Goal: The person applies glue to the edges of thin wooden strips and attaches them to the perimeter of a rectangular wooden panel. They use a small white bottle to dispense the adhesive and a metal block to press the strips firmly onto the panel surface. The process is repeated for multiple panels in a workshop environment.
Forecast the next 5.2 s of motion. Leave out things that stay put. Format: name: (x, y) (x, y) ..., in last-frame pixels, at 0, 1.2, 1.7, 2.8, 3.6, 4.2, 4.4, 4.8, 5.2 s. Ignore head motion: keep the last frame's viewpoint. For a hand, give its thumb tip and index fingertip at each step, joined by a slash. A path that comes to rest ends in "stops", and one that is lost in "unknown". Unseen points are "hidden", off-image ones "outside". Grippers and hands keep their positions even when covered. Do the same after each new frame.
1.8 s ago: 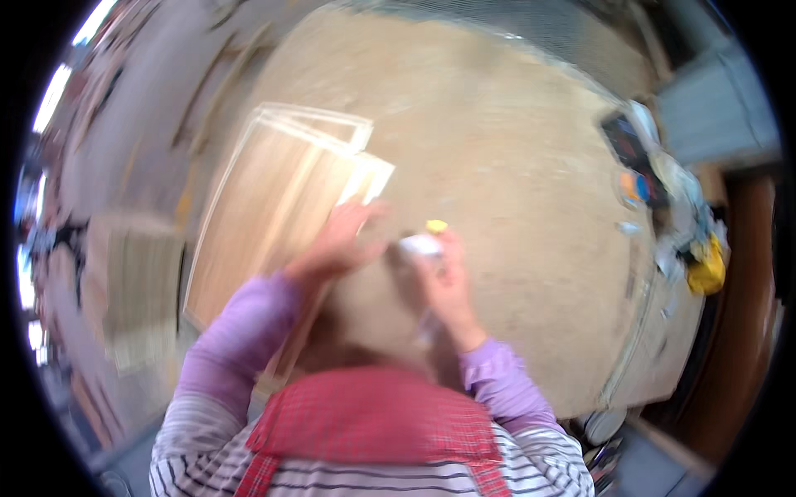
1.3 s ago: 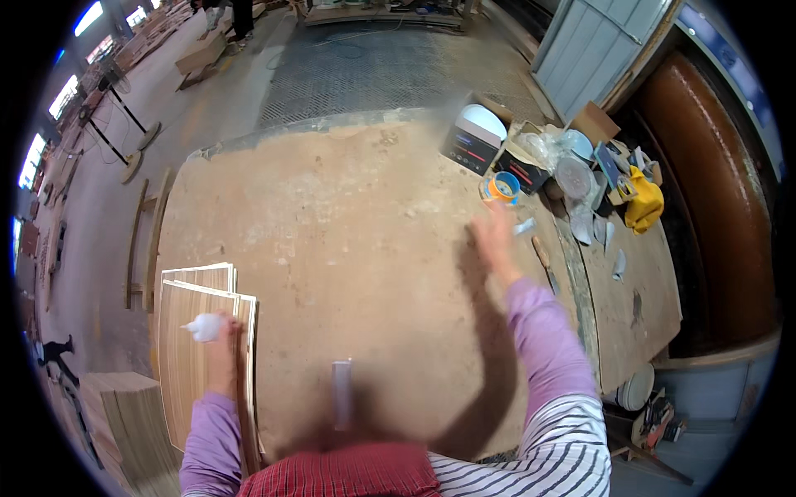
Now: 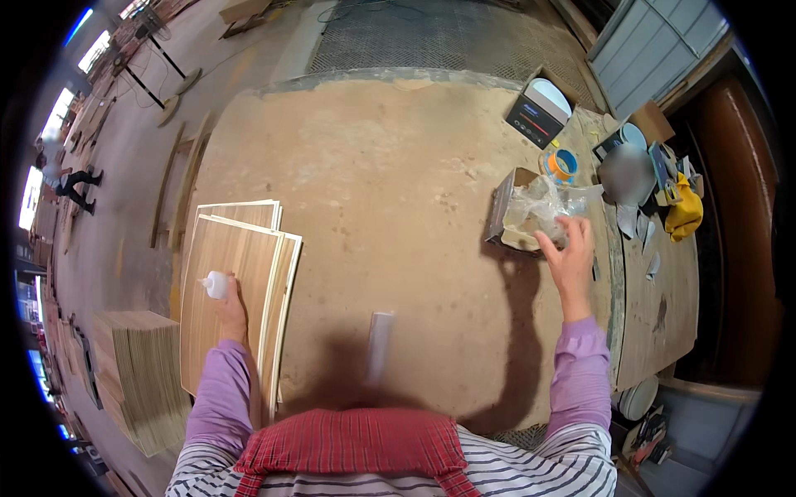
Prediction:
small white glue bottle: (215, 285) (399, 178) (268, 270) (241, 268) (239, 271) stops
black cardboard box: (516, 214) (519, 222) (538, 206) (509, 218) stops
clear plastic bag: (549, 205) (497, 198) (573, 198) (551, 215) stops
left hand: (229, 280)/(229, 276) (424, 188)/(418, 184) (288, 263)/(283, 261) (246, 267)/(235, 262) stops
right hand: (546, 236)/(561, 223) (528, 220)/(528, 218) (550, 205)/(546, 201) (314, 290)/(318, 287) (313, 288)/(316, 283) (310, 292)/(314, 291) (309, 290)/(313, 289) (315, 300)/(313, 279) (318, 315)/(306, 288)

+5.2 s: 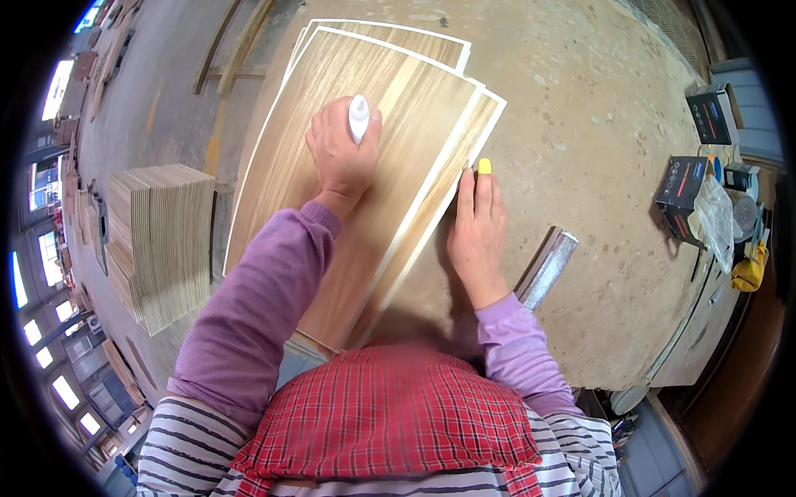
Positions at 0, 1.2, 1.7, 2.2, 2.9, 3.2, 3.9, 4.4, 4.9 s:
small white glue bottle: (358, 119) (418, 239) (364, 197) (363, 207) (470, 223) (470, 219) (461, 216) (458, 219) (513, 183)
left hand: (375, 118)/(359, 104) (439, 243)/(439, 226) (390, 192)/(390, 182) (401, 204)/(398, 190) (417, 227)/(420, 192) (383, 174)/(381, 141) (386, 176)/(386, 142) (386, 177)/(388, 142) (367, 176)/(373, 142)
right hand: (470, 208)/(473, 169) (456, 236)/(462, 202) (492, 190)/(479, 165) (459, 245)/(459, 224) (472, 229)/(469, 219) (478, 213)/(472, 216) (468, 207)/(462, 218) (464, 209)/(460, 216) (521, 182)/(524, 168)

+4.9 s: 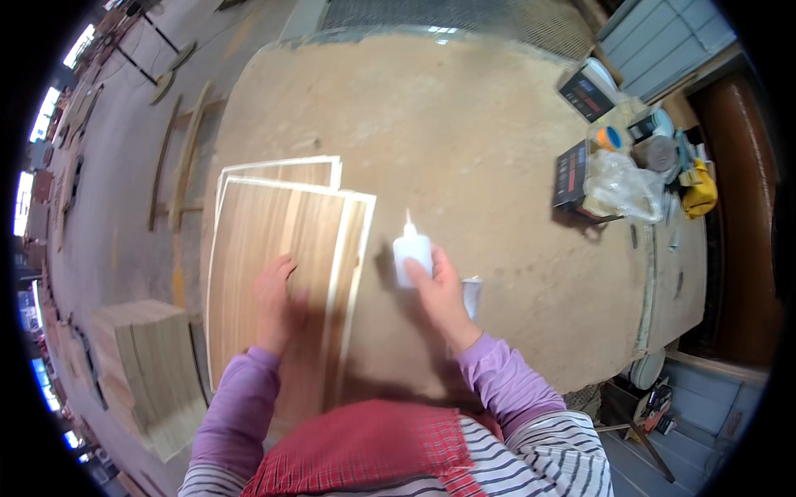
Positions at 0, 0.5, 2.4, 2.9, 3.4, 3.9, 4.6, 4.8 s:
small white glue bottle: (412, 257) (619, 127) (619, 139) (619, 139) hidden hidden hidden hidden
small silvery scraper blade: hidden hidden hidden (583, 217) (397, 365) (303, 380) (326, 354) (343, 373)
left hand: (300, 290)/(294, 263) (295, 289)/(286, 259) (288, 270)/(280, 248) (349, 253)/(335, 236) (400, 377)/(396, 360) (280, 380)/(295, 366) (310, 344)/(312, 343) (329, 358)/(331, 349)
right hand: (411, 257)/(414, 243) (617, 124)/(623, 121) unknown

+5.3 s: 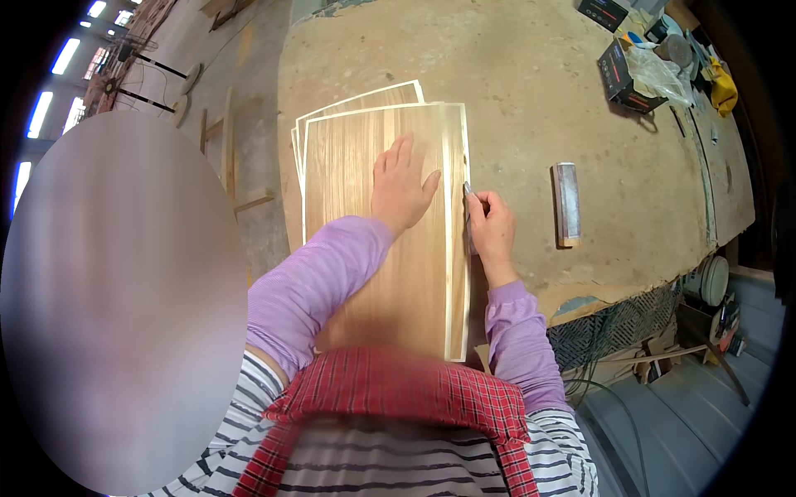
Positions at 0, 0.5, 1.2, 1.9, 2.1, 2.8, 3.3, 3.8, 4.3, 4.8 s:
grey rectangular sanding block: (566, 205) (566, 205) (566, 205) (566, 205) (566, 205) (566, 205) (566, 205) (508, 268) (477, 347) (476, 335)
small silvery scraper blade: (469, 194) (470, 192) (467, 176) (461, 129) (465, 182) (464, 259) (585, 138) (579, 130) stops
white-edged wooden panel: (377, 224) (374, 207) stops
white-edged wooden panel: (458, 230) (456, 212) stops
left hand: (436, 176)/(421, 146) (435, 179)/(422, 146) (434, 178)/(420, 142) (429, 177)/(421, 142) (430, 175)/(421, 140) (429, 172)/(419, 137) (429, 168)/(418, 135) (437, 159)/(425, 128) (437, 148)/(420, 115) (438, 148)/(422, 115)
right hand: (472, 198)/(476, 203) (471, 195)/(477, 200) (468, 172)/(471, 177) (464, 137)/(467, 142) (466, 180)/(469, 186) (465, 262)/(469, 265) (568, 156)/(595, 146) (502, 254)/(515, 242) (468, 347)/(487, 331) (462, 334)/(487, 318)

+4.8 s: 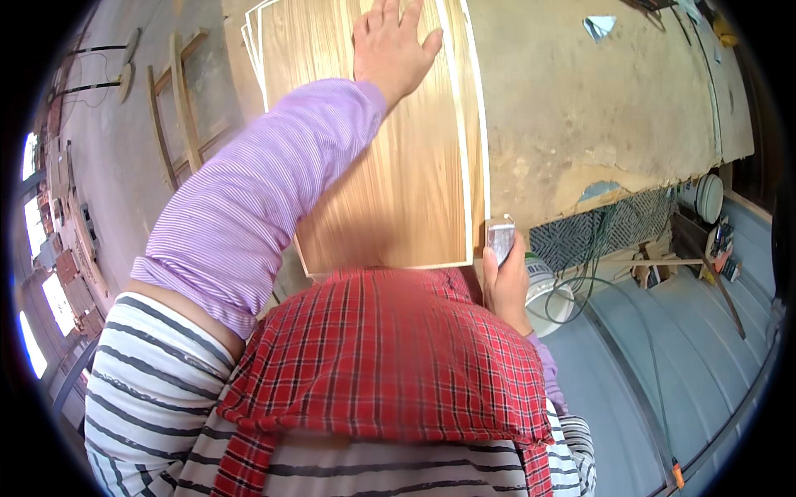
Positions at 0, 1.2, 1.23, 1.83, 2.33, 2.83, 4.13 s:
grey rectangular sanding block: (500, 248) (479, 29) (486, 47) outside outside (492, 85) (514, 232)
white-edged wooden panel: (371, 124) (371, 124) (371, 124) (371, 124) (371, 124) (371, 124) (354, 138)
left hand: (439, 34)/outside (436, 47)/(417, 13) (436, 47)/(417, 14) (432, 49)/(414, 13) (428, 51)/(411, 16) (428, 52)/(413, 17) (388, 105)/(375, 64)
right hand: (487, 250)/(511, 229) (468, 31)/(485, 32) (473, 54)/(488, 51) outside (455, 2)/(468, 8) (471, 89)/(487, 77) (492, 214)/(510, 185)

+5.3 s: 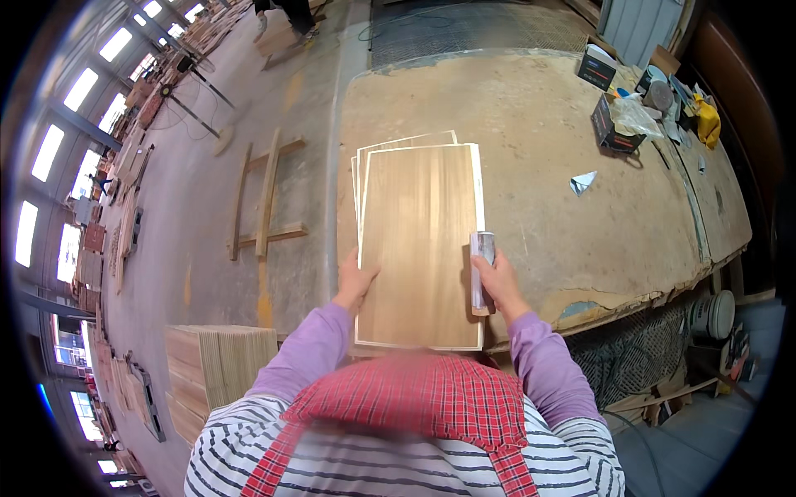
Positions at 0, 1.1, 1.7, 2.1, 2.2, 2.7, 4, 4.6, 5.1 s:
small white glue bottle: hidden hidden (623, 91) (623, 91) (623, 91) (623, 91) (628, 99) (552, 138) (479, 195)
grey rectangular sanding block: (481, 271) (524, 283) (540, 262) stops
white-edged wooden panel: (418, 242) (398, 237) (396, 230) stops
left hand: (377, 267)/(365, 249) (416, 247)/(409, 221) (461, 237)/(462, 218) (457, 245)/(465, 225) (458, 246)/(465, 225) (456, 245)/(461, 225) (433, 269)/(439, 244) (455, 250)/(463, 225) (463, 240)/(465, 221)
right hand: (474, 257)/(478, 251) (515, 271)/(528, 260) (566, 222)/(579, 210) (571, 206)/(590, 191) (570, 207)/(589, 192) (566, 205)/(584, 192) (632, 111)/(635, 110) (556, 144)/(551, 139) (478, 204)/(477, 206)

